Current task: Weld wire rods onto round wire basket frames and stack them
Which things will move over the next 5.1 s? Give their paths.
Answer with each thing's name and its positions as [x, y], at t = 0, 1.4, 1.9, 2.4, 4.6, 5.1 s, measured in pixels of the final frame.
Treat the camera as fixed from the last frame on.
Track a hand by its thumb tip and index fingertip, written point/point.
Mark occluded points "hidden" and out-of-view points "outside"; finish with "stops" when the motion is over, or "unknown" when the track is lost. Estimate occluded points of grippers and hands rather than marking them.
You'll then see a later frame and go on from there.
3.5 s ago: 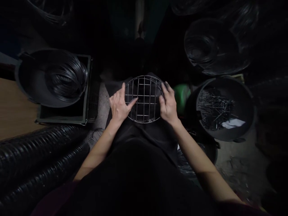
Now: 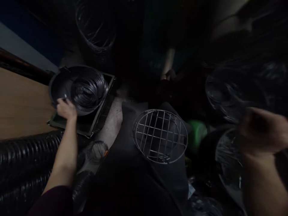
round wire basket frame: [160, 136] [155, 130] [165, 129] [167, 129] [145, 121] [142, 125]
left hand: [69, 99]/[66, 99] [147, 115]/[152, 109] stops

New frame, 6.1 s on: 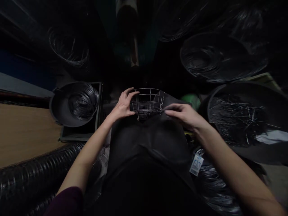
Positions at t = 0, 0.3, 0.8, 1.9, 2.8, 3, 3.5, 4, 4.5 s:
round wire basket frame: [147, 102] [145, 100] [140, 85] [135, 78] [133, 71] [131, 71] [130, 80] [134, 81] [137, 80]
short wire rods: [164, 111] [140, 104] [135, 89] [137, 75] [159, 68] [165, 66] [142, 87] [136, 87] [135, 80]
left hand: [139, 113]/[138, 93] [138, 111]/[137, 92] [131, 98]/[130, 77] [131, 87]/[127, 66] [130, 71]/[124, 50] [124, 78]/[112, 57] [125, 90]/[115, 68] [131, 92]/[128, 75] [133, 90]/[130, 72]
right hand: [165, 111]/[163, 110] [141, 110]/[140, 101] [139, 96]/[135, 91] [140, 84]/[137, 78] [140, 58]/[146, 62] [167, 60]/[161, 71] [139, 98]/[140, 87] [136, 89]/[136, 90] [139, 88]/[135, 83]

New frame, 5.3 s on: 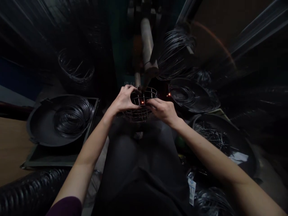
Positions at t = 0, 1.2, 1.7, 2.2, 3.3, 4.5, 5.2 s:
round wire basket frame: [141, 104] [138, 87] [138, 94] [137, 101] [142, 102] [139, 94] [137, 106]
short wire rods: hidden hidden hidden [212, 132] [143, 101] [161, 89] [141, 110]
left hand: [140, 107]/[138, 92] [129, 108]/[122, 84] unknown
right hand: [147, 104]/[146, 101] [199, 131]/[201, 131] [208, 140]/[210, 141] [201, 125]/[197, 125] [145, 108]/[141, 104] [164, 87]/[156, 91] [143, 114]/[142, 109]

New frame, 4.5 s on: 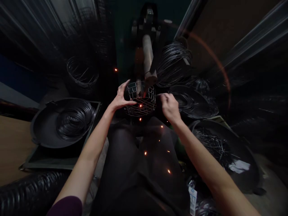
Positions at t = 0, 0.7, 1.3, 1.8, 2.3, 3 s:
round wire basket frame: [140, 100] [138, 110] [143, 110] [144, 109] [143, 108] [140, 103]
short wire rods: [160, 95] [142, 114] [142, 110] [143, 108] [143, 104] hidden
left hand: [134, 104]/[128, 84] [134, 117]/[131, 99] [138, 118]/[138, 104] [140, 115]/[139, 102] [140, 111]/[138, 98] [139, 100]/[136, 88]
right hand: [162, 93]/[156, 97] [143, 117]/[142, 113] [147, 117]/[141, 111] [147, 114]/[143, 109] [146, 110]/[143, 105] [147, 96]/[149, 95]

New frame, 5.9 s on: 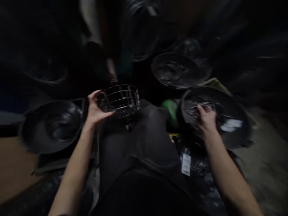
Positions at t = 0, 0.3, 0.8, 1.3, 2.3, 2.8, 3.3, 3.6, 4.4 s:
round wire basket frame: [119, 102] [125, 103] [118, 102] [119, 98] [112, 97] [112, 93] [111, 90] [112, 89] [109, 84]
short wire rods: hidden [135, 112] [114, 101] [119, 98] [116, 91] hidden hidden hidden hidden
left hand: [116, 112]/[100, 92] [123, 113]/[118, 97] [115, 113]/[109, 98] [116, 109]/[110, 94] [113, 99]/[105, 84] [110, 92]/[100, 77] [110, 93]/[96, 73] [111, 93]/[98, 73] [109, 93]/[91, 68]

